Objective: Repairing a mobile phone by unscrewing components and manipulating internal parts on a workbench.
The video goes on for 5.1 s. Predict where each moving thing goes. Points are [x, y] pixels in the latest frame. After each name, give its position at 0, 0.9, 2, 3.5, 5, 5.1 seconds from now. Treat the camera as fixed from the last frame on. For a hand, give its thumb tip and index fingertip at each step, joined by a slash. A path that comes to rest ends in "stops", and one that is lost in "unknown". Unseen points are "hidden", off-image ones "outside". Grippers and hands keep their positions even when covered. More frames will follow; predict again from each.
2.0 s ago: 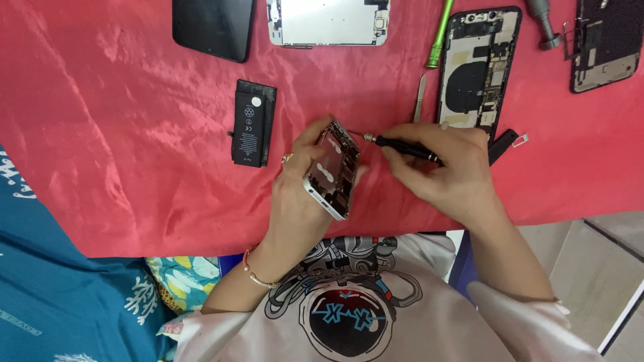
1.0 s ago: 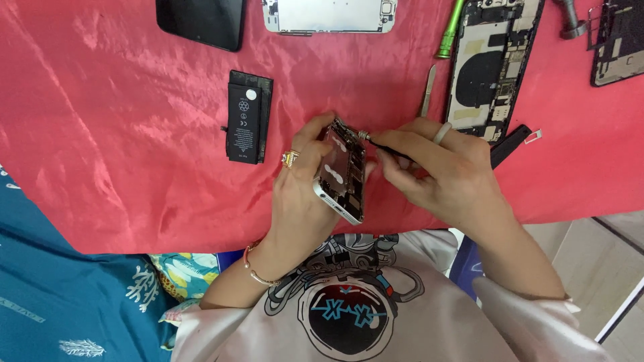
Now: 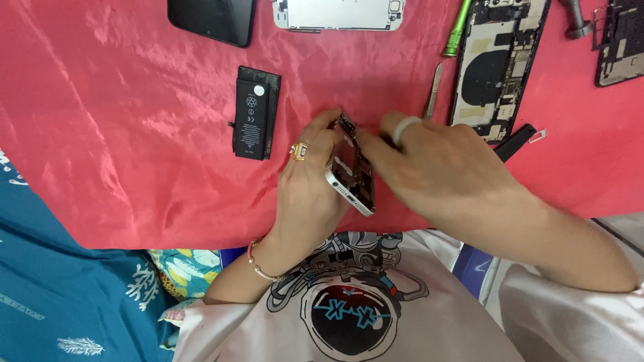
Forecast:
opened silver phone chassis: [350, 166] [350, 178] [352, 182] [358, 173] [348, 160] [354, 160]
left hand: [347, 159]/[342, 139] [353, 150]/[327, 121] [354, 153]/[329, 125] [355, 157]/[331, 125] [365, 163]/[350, 112] [357, 161]/[351, 111]
right hand: [401, 159]/[367, 131] [379, 134]/[358, 122] [374, 129]/[373, 141] [373, 131]/[374, 141] [404, 140]/[398, 117] [400, 141]/[394, 115]

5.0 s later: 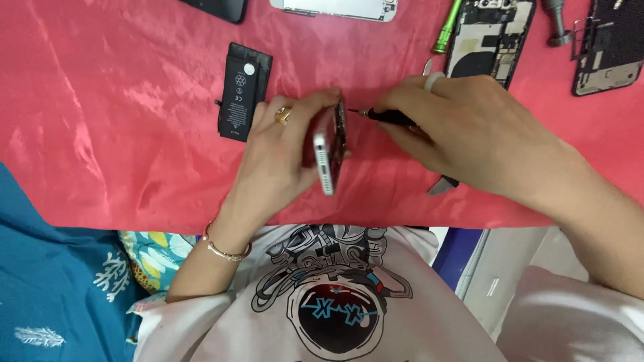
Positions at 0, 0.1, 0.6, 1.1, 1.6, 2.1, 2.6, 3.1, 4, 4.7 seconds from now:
opened silver phone chassis: [330, 146] [336, 146] [337, 145] [340, 145] [339, 143] [341, 141] [343, 145] [343, 142] [342, 145] [328, 246]
black precision screwdriver: [387, 117] [385, 117] [380, 117] [367, 116] [370, 113] hidden hidden hidden hidden [515, 164]
left hand: [347, 151]/[334, 96] [339, 149]/[335, 96] [334, 148]/[337, 96] [339, 149]/[340, 95] [340, 145]/[343, 94] [358, 148]/[346, 96] [353, 144]/[345, 98] [360, 148]/[346, 98] [357, 149]/[356, 90] [391, 276]/[369, 200]
right hand: [386, 128]/[381, 105] [382, 128]/[377, 103] [372, 128]/[375, 105] [390, 115]/[388, 110] [371, 114]/[393, 110] [398, 105]/[395, 110] [389, 112]/[374, 104] [383, 112]/[373, 106] [377, 116]/[364, 115] [515, 160]/[493, 143]

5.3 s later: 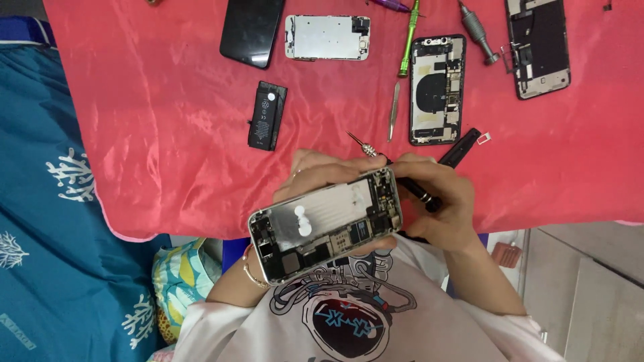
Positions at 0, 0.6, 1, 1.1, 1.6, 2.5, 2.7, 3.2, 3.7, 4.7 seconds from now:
opened silver phone chassis: [325, 224] [319, 239] [325, 211] [327, 198] [336, 155] [356, 195] [358, 200] [359, 208] [362, 192] [311, 127]
black precision screwdriver: [401, 179] [401, 189] [413, 193] [414, 186] [406, 127] [393, 127] [384, 134] [388, 146] [384, 131] [364, 120]
left hand: [392, 249]/[359, 174] [368, 252]/[364, 196] [372, 225]/[351, 168] [372, 218]/[348, 157] [348, 194]/[312, 128] [358, 240]/[340, 160] [358, 233]/[348, 166] [356, 236]/[351, 174] [332, 265]/[351, 156] [286, 125]/[310, 123]
right hand: [411, 228]/[393, 170] [381, 253]/[389, 190] [386, 205]/[384, 194] [386, 188]/[386, 183] [382, 174]/[386, 130] [367, 229]/[384, 153] [363, 231]/[375, 161] [365, 234]/[372, 164] [370, 219]/[374, 154] [356, 155]/[355, 134]

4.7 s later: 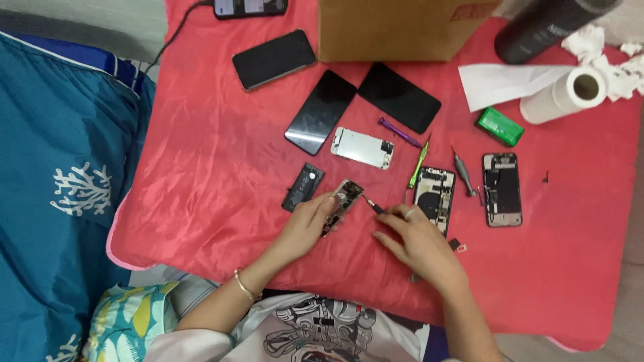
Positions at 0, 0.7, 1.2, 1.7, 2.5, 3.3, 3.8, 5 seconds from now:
black smartphone with lit screen and charging cable: [250, 6] outside outside [186, 36] [306, 55] outside outside outside
left hand: [332, 201]/[346, 203] [266, 21]/outside [250, 28]/outside [219, 74]/[163, 16] [261, 92]/[253, 7] [289, 32]/outside [292, 28]/outside [298, 29]/outside
right hand: [375, 236]/[376, 219] [382, 223]/[381, 206] [388, 220]/[387, 200] [370, 202]/[371, 175] [341, 126]/[372, 38] [349, 78]/outside [353, 81]/[367, 15] [341, 94]/[367, 10]

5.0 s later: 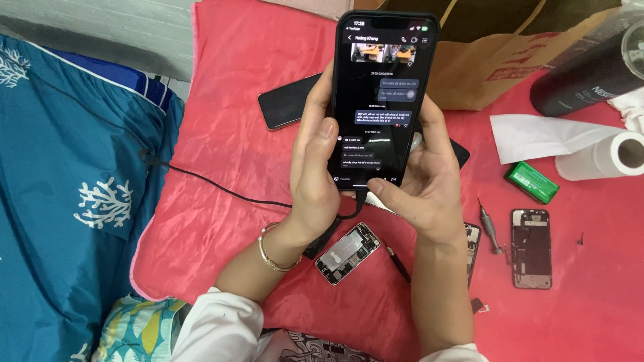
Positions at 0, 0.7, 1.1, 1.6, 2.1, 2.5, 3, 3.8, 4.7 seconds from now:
black smartphone with lit screen and charging cable: [379, 101] [381, 101] [398, 101] [396, 100] [393, 100] [397, 101] [398, 100] [394, 100] [400, 101]
left hand: [330, 121]/[339, 63] [333, 120]/[342, 63] [352, 129]/[343, 50] [386, 138]/[342, 53] [365, 141]/[342, 53] [388, 145]/[345, 56] [379, 158]/[346, 52] [366, 151]/[343, 54] [381, 147]/[346, 56]
right hand: [370, 180]/[404, 89] [375, 175]/[406, 88] [403, 166]/[422, 87] [392, 159]/[422, 85] [406, 164]/[421, 85] [403, 149]/[424, 86] [394, 166]/[421, 84] [392, 166]/[419, 84] [392, 149]/[420, 86]

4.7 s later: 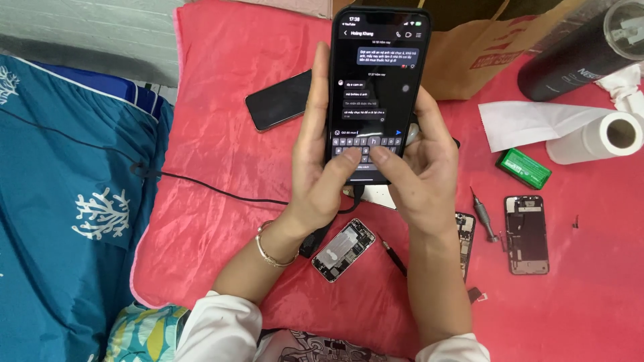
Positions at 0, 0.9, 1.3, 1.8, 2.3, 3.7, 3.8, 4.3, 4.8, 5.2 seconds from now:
left hand: [357, 142]/[319, 52] [354, 148]/[318, 51] [344, 145]/[320, 50] [350, 140]/[327, 50] [352, 137]/[321, 49] [355, 143]/[322, 47] [356, 143]/[323, 47] [358, 143]/[325, 48] [349, 161]/[327, 44] [348, 163]/[328, 45]
right hand: [372, 144]/[398, 79] [371, 159]/[397, 80] [383, 146]/[398, 79] [375, 132]/[397, 76] [370, 142]/[392, 73] [375, 154]/[398, 73] [375, 154]/[398, 73] [379, 150]/[400, 73] [394, 151]/[397, 72] [394, 154]/[400, 72]

